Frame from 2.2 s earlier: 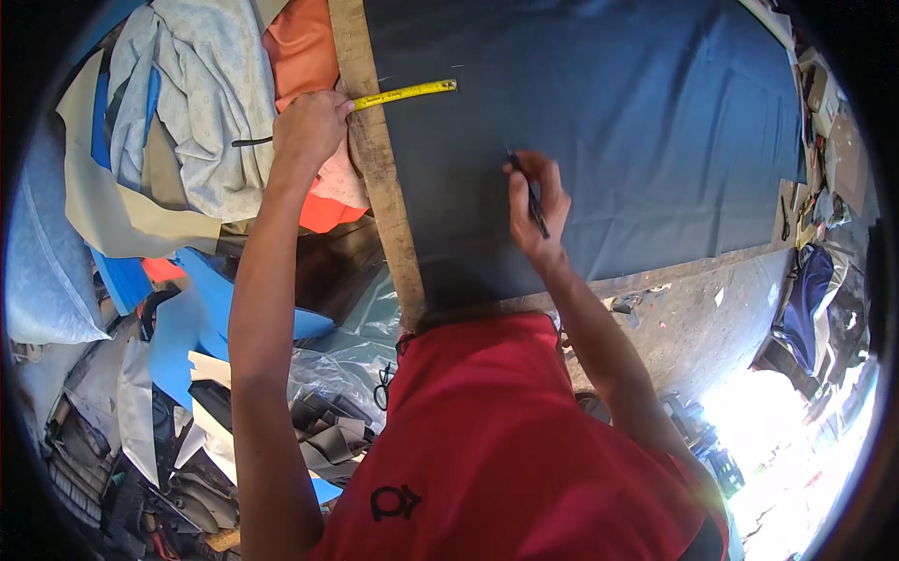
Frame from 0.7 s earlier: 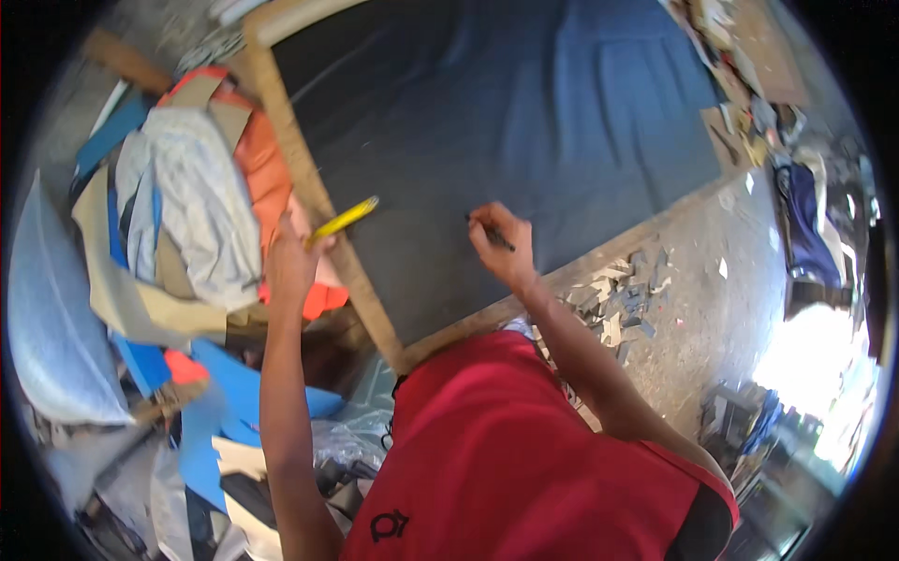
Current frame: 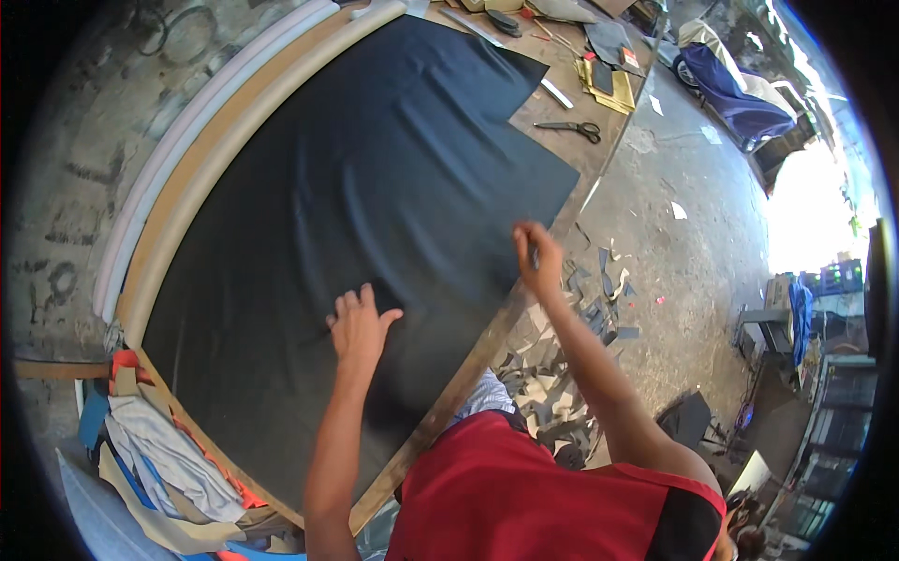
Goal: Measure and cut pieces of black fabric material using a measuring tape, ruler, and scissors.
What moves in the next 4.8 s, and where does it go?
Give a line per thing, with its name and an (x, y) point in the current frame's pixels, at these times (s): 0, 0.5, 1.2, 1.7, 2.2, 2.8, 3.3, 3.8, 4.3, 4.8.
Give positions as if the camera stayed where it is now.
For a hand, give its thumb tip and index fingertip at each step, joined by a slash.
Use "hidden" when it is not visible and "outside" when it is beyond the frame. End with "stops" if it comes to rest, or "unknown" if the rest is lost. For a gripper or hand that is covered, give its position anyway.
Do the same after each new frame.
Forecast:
yellow tape measure: (339, 346) (453, 186) stops
black pen: (532, 252) (521, 237) (502, 214) (348, 505) (349, 515) (371, 523) (378, 530) (378, 527) (375, 525) (239, 418)
long metal ruler: (508, 52) (508, 52) (413, 83) (256, 454) (266, 446) (281, 459) (287, 463) (282, 475) (291, 446) (285, 446)
left hand: (393, 313)/(363, 289) (502, 196)/(481, 159) (302, 498)/(271, 491) (262, 465)/(234, 454) (271, 450)/(239, 432) stops
right hand: (521, 236)/(516, 230) (556, 99)/(555, 90) (491, 211)/(482, 186) (350, 506)/(331, 502) (350, 518)/(335, 512) (371, 530)/(359, 526) (379, 532)/(368, 532) (379, 532)/(369, 530) (368, 529)/(361, 522) (232, 424)/(229, 417)

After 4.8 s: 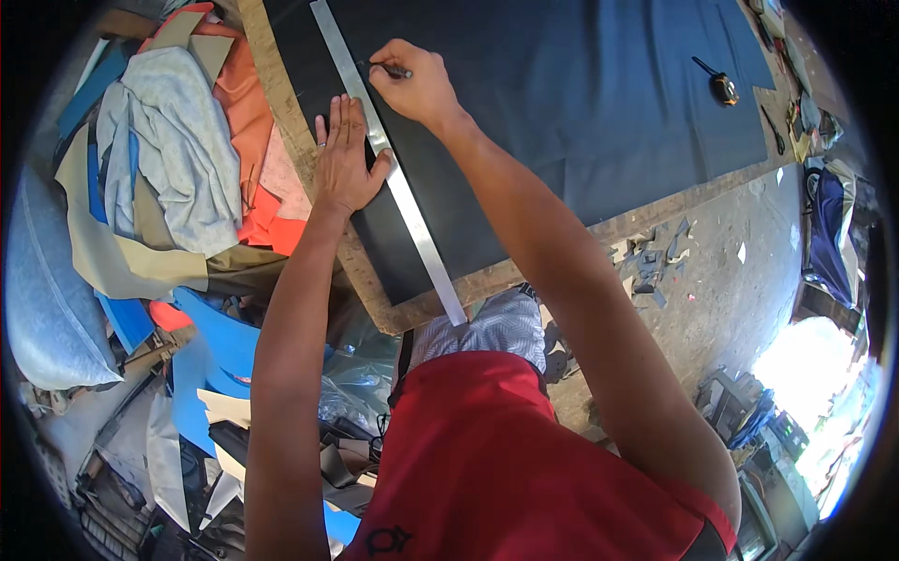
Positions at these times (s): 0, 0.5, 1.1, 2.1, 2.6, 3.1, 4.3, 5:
black pen: (393, 70) (416, 158) (451, 284) (454, 6) (456, 6) (457, 6) (324, 88) (448, 39)
long metal ruler: (386, 158) (388, 172) (383, 159) (314, 78) (314, 80) (315, 78) (311, 85) (353, 62)
left hand: (386, 148)/(359, 98) (383, 149)/(353, 99) (370, 134)/(358, 90) (286, 107)/(288, 86) (286, 108)/(290, 90) (286, 106)/(288, 93) (318, 82)/(311, 74) (315, 90)/(313, 77)
right hand: (375, 72)/(375, 62) (406, 162)/(405, 155) (452, 294)/(447, 273) (478, 37)/(459, 22) (473, 37)/(457, 21) (475, 36)/(458, 21) (314, 98)/(306, 93) (435, 49)/(422, 30)

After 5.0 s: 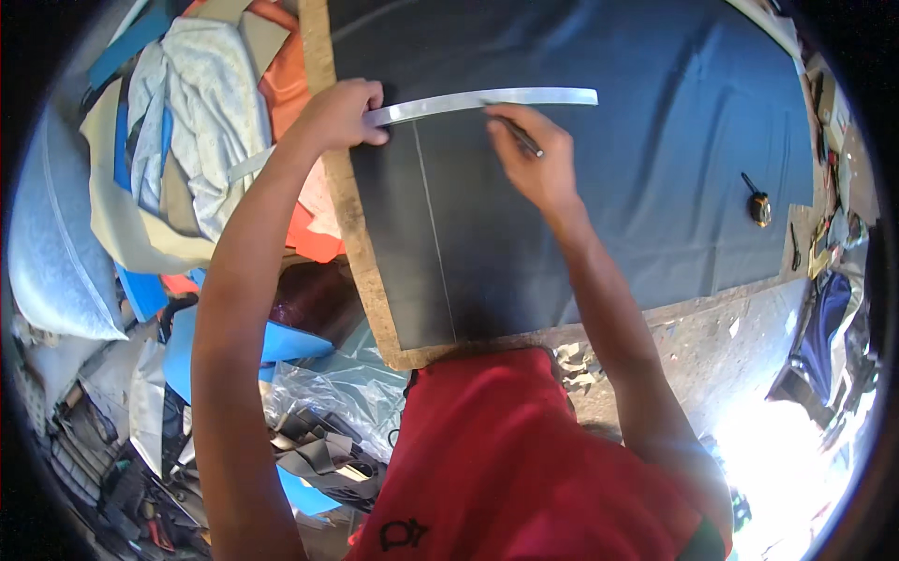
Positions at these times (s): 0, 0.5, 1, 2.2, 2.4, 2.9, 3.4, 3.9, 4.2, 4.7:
black pen: (518, 135) (632, 162) stops
long metal ruler: (414, 109) outside (581, 12) stops
black scissors: (795, 248) (795, 248) (795, 248) (780, 252) (782, 284) (497, 411) (465, 411) (456, 376) (457, 370) (453, 351)
left hand: (369, 127)/(369, 112) (480, 17)/outside outside (744, 512)/(747, 510) (444, 417)/(431, 398) (412, 316)/(408, 287) stops
right hand: (502, 135)/(495, 111) (631, 216)/(647, 176) (684, 320)/(707, 308) (781, 266)/(784, 252) (773, 295)/(776, 280) (520, 420)/(507, 385) (479, 424)/(481, 386) (463, 398)/(471, 360) (465, 396)/(472, 358) (460, 372)/(466, 336)

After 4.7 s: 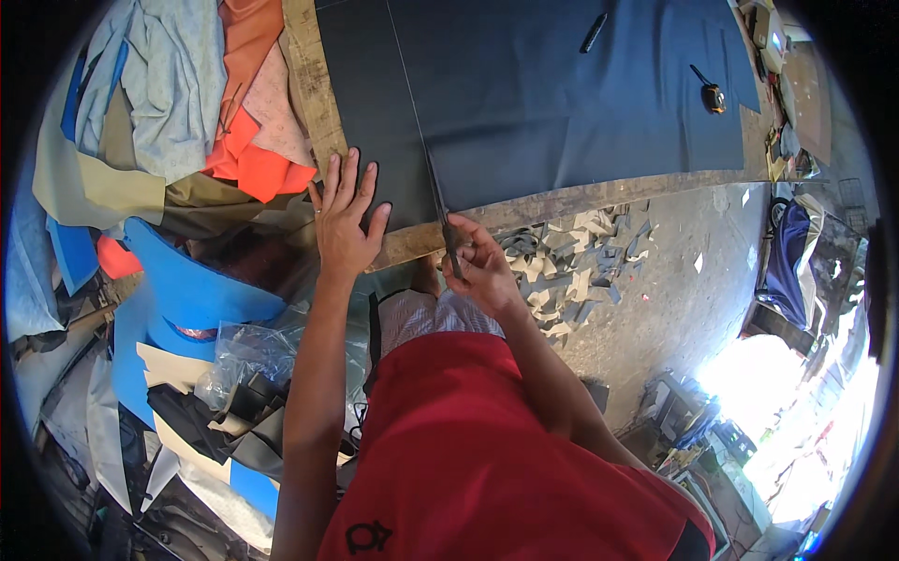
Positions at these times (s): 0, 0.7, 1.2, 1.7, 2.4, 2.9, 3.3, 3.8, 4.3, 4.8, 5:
black scissors: (442, 213) (427, 146) (417, 95) (407, 52) (399, 17) (424, 2) outside outside outside outside (480, 102)
small black fabric rectangle: hidden hidden hidden hidden hidden (367, 68) (367, 68) (367, 68) (367, 68) (353, 62) (300, 219)
right hand: (451, 257)/(451, 215) (438, 197)/(438, 159) (433, 160)/(430, 125) (423, 127)/(420, 92) (415, 88)/(413, 61) (486, 56)/(447, 55) outside outside outside (508, 3)/outside (545, 126)/(491, 84)

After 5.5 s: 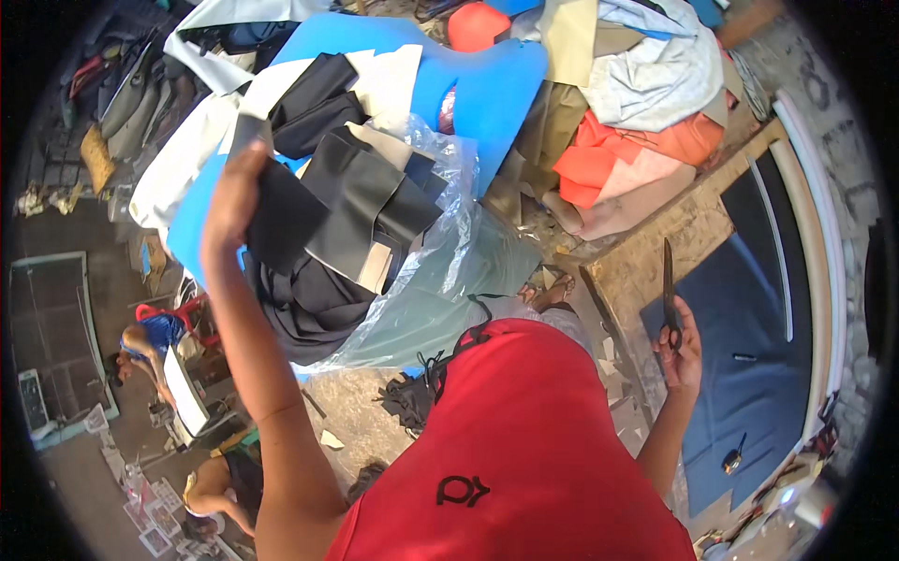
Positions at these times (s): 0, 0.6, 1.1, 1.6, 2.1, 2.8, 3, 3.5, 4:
black scissors: (670, 299) (678, 421) (646, 493) (701, 522) (708, 519) stops
left hand: (259, 149)/(272, 154) (588, 324)/(583, 330) outside (700, 400)/(718, 382) (685, 338)/(684, 309) unknown
right hand: (676, 337)/(676, 298) (652, 451)/(670, 425) (622, 501)/(636, 492) (689, 518)/(691, 520) (714, 483)/(725, 485) unknown

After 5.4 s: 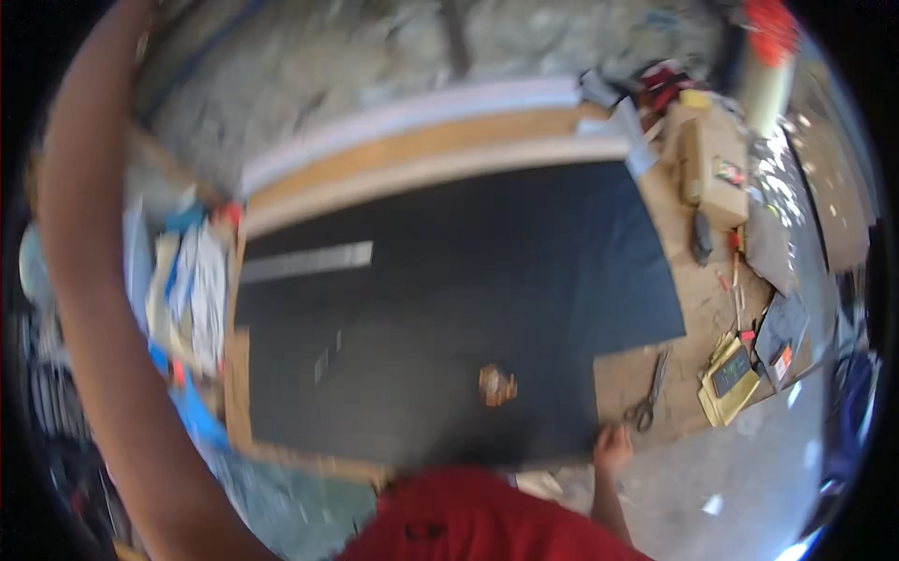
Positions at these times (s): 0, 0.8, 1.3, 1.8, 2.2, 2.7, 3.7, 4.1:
dark gray curved pattern template: hidden (246, 389) (253, 405) (258, 406) stops
right hand: (610, 430)/(610, 433) (459, 420)/(463, 422) (275, 414)/(272, 396) (277, 425)/(271, 388) (273, 426)/(269, 388) (271, 426)/(266, 389) (275, 426)/(267, 385) (281, 429)/(269, 384)

